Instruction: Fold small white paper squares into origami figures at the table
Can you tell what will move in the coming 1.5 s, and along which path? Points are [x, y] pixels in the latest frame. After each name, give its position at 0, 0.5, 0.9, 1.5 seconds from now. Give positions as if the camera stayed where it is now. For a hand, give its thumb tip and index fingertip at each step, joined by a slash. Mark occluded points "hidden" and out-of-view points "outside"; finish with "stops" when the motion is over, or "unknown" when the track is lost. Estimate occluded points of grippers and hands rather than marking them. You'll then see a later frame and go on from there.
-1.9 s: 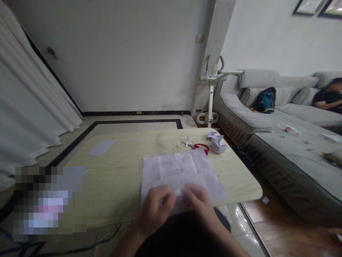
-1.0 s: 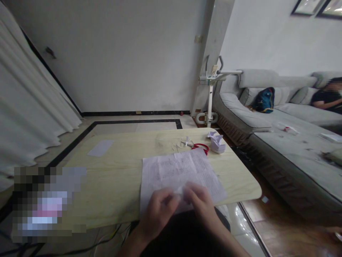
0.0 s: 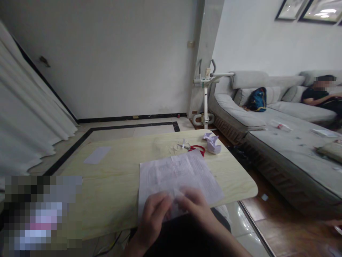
left hand: [171, 196]/[166, 215] [173, 200]/[174, 205] [177, 197]/[175, 213] [178, 199]/[176, 216]
right hand: [176, 197]/[180, 208] [176, 202]/[179, 207] [181, 195]/[182, 207] [185, 190]/[185, 209]

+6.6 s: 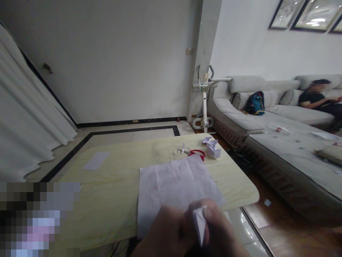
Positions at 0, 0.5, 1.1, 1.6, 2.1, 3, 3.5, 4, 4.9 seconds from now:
small white folded origami paper: [200, 223] [194, 218] [185, 205] [182, 203] [180, 200] [178, 202] [179, 202] [178, 203] [178, 205]
left hand: [196, 229]/[203, 243] [194, 231]/[196, 237] [178, 205]/[179, 222] [179, 204]/[178, 221] [178, 202]/[176, 203] [179, 202]/[174, 218] [178, 205]/[175, 216] [176, 203]/[173, 219] [176, 211]/[181, 200]
right hand: [206, 209]/[207, 240] [201, 202]/[200, 232] [190, 194]/[191, 213] [183, 196]/[187, 214] [181, 198]/[183, 204] [181, 197]/[190, 211] [184, 195]/[191, 208] [183, 198]/[189, 212] [177, 207]/[181, 212]

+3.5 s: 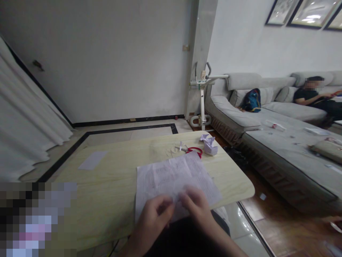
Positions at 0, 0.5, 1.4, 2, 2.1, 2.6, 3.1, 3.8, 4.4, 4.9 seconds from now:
left hand: [175, 203]/[172, 213] [173, 200]/[170, 216] [173, 208]/[178, 197] [173, 200]/[175, 193] [174, 198]/[175, 193] [170, 201]/[174, 188] [171, 197]/[174, 189] [172, 201]/[171, 197] [175, 199]/[175, 201] [177, 197]/[176, 203]
right hand: [181, 192]/[188, 205] [180, 195]/[186, 208] [174, 204]/[178, 209] [176, 198]/[180, 204] [177, 196]/[180, 202] [178, 198]/[174, 198] [178, 197]/[175, 196] [186, 200]/[185, 202] [184, 202]/[180, 200] [186, 200]/[181, 194]

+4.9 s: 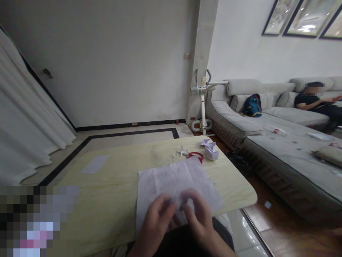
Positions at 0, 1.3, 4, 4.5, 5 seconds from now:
small white folded origami paper: [178, 203] [176, 203] [177, 209] stops
left hand: [178, 202]/[178, 208] [176, 208]/[176, 218] [175, 215]/[174, 216] stops
right hand: [187, 205]/[182, 199] [178, 200]/[178, 203] [179, 209]/[183, 218] [177, 213]/[184, 222] [178, 211]/[184, 221]

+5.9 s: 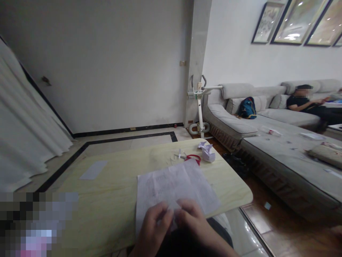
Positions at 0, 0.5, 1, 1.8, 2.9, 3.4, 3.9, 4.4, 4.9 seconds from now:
small white folded origami paper: [175, 207] [175, 209] [173, 205] [171, 203] [172, 204] [173, 206] [170, 200] [169, 206] [172, 204]
left hand: [168, 212]/[166, 207] [169, 212]/[168, 206] [169, 207]/[169, 216] [169, 206]/[170, 206] [170, 205]/[173, 209] [172, 209]/[174, 217] [166, 200]/[166, 216] [163, 203]/[164, 206] [169, 208]/[172, 207]
right hand: [174, 211]/[179, 222] [176, 205]/[181, 223] [173, 204]/[174, 205] [175, 203]/[174, 205] [174, 204]/[175, 208] [176, 202]/[177, 209] [188, 195]/[181, 200] [180, 211]/[173, 204] [175, 205]/[176, 209]

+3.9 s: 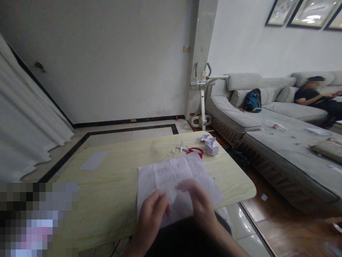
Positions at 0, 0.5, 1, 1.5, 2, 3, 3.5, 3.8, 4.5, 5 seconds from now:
left hand: [168, 194]/[168, 209] [165, 196]/[166, 199] [171, 201]/[174, 201] [170, 198]/[173, 205] [171, 198]/[174, 205] [170, 197]/[174, 203] [169, 192]/[172, 198] [170, 191]/[171, 199] [174, 195]/[173, 206] [172, 195]/[172, 206]
right hand: [191, 189]/[183, 194] [182, 205]/[175, 198] [178, 199]/[179, 203] [177, 199]/[179, 205] [178, 198]/[181, 205] [179, 197]/[181, 205] [180, 194]/[179, 198] [177, 196]/[178, 199] [182, 192]/[187, 202] [180, 196]/[185, 206]

